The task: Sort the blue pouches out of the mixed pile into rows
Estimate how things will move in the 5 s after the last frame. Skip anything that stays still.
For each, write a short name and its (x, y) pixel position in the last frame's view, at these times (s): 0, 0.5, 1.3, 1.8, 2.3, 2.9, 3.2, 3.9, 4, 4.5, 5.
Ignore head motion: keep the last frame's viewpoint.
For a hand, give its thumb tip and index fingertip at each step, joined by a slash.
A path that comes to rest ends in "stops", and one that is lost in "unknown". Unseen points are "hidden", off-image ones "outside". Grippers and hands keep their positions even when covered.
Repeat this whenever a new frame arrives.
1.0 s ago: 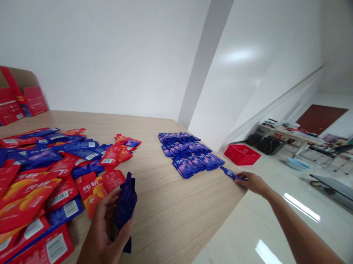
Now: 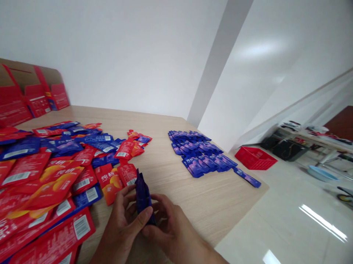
blue pouch: hidden (173, 206) (246, 184) (240, 178) (244, 182) stops
small stack of blue pouches: (143, 198) (147, 201) (152, 202) (152, 203) (155, 203) (168, 208) (186, 204) (235, 177) (234, 177) (234, 175) (233, 178)
left hand: (148, 203)/(135, 188) (150, 202)/(133, 184) (156, 203)/(139, 186) (155, 203)/(139, 186) (157, 206)/(139, 184) (151, 210)/(145, 192) (146, 211)/(143, 194) (147, 210)/(144, 194) (148, 209)/(144, 193) stops
right hand: (136, 236)/(141, 204) (169, 207)/(167, 202) (248, 178)/(251, 183) (248, 177)/(247, 180) (158, 224)/(164, 200) (169, 208)/(170, 191) (188, 212)/(183, 204) (234, 182)/(235, 185) (233, 182)/(234, 184) (233, 181)/(234, 183) (229, 182)/(229, 182)

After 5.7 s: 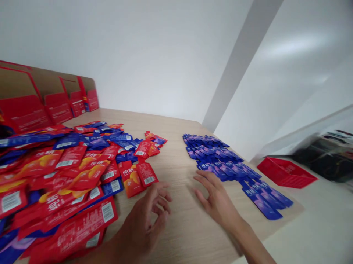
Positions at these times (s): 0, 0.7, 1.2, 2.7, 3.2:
handful of blue pouches: (125, 141) (127, 140) hidden (145, 167) (141, 195)
left hand: (168, 209)/(170, 191) (130, 147)/(131, 133) unknown
right hand: (195, 187)/(193, 179) (156, 200)/(155, 177) (158, 200)/(157, 175) (157, 192)/(167, 169) (160, 209)/(156, 193)

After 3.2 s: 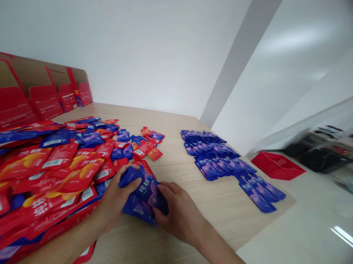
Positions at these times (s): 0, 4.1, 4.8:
handful of blue pouches: (138, 194) (146, 219) (146, 218)
blue pouch: hidden (154, 197) (187, 206)
left hand: (147, 177)/(136, 168) (155, 189)/(145, 180) (162, 198)/(151, 190)
right hand: (157, 208)/(154, 191) (164, 204)/(168, 205) (181, 205)/(183, 182)

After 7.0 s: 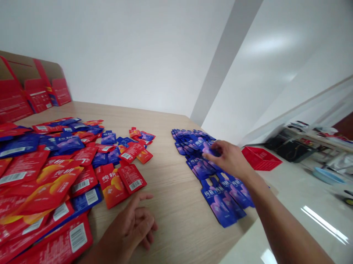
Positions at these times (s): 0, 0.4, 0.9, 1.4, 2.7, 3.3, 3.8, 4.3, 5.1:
handful of blue pouches: (210, 150) (206, 144) (203, 144) (196, 144) hidden hidden hidden hidden hidden
bunch of blue pouches: (146, 136) (146, 136) (146, 136) (146, 136) hidden (124, 141) (126, 120) (136, 213) (141, 201)
blue pouch: hidden hidden hidden hidden hidden hidden hidden (141, 179) (183, 175)
left hand: (152, 212)/(152, 198) (152, 225)/(155, 205) (151, 226)/(156, 210) (156, 233)/(159, 218) (168, 243)/(158, 221) (160, 240)/(163, 222) (146, 219)/(148, 194) (139, 196)/(142, 189) (144, 200)/(137, 192)
right hand: (204, 153)/(210, 150) (205, 145)/(211, 145) (201, 143)/(208, 145) (194, 142)/(201, 140) unknown

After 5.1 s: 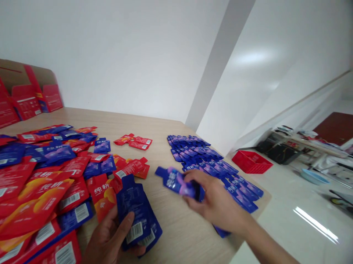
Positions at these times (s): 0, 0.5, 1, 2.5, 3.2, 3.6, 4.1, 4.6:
bunch of blue pouches: (137, 215) (139, 213) (142, 212) (106, 216) (108, 215) (118, 217) (118, 217) (117, 212)
blue pouch: (180, 183) (230, 166) (223, 165) hidden hidden hidden hidden hidden
blue pouch: hidden hidden hidden (146, 214) (170, 197) (226, 165) (219, 164) hidden
right hand: (190, 194)/(186, 183) (231, 167)/(234, 168) (222, 162)/(225, 162) (151, 247)/(151, 225) (178, 211)/(177, 199) (226, 165)/(231, 166) (219, 166)/(223, 164) (118, 257)/(125, 229)

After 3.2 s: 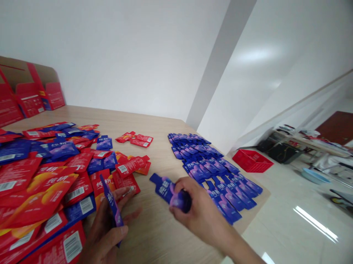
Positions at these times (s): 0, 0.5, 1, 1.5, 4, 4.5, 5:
bunch of blue pouches: (112, 207) (121, 208) (121, 208) (121, 205) hidden hidden hidden
blue pouch: (170, 192) (225, 163) (219, 162) hidden hidden hidden hidden
few blue pouches: (102, 164) (102, 164) (102, 164) (102, 164) hidden hidden (128, 148)
left hand: (127, 217)/(123, 192) (132, 218)/(129, 193) (134, 220)/(130, 194) (126, 226)/(135, 196) (174, 261)/(175, 205) outside/(176, 218) outside/(166, 219)
right hand: (178, 206)/(177, 194) (226, 163)/(231, 164) (219, 164)/(223, 162) (121, 247)/(127, 221) unknown

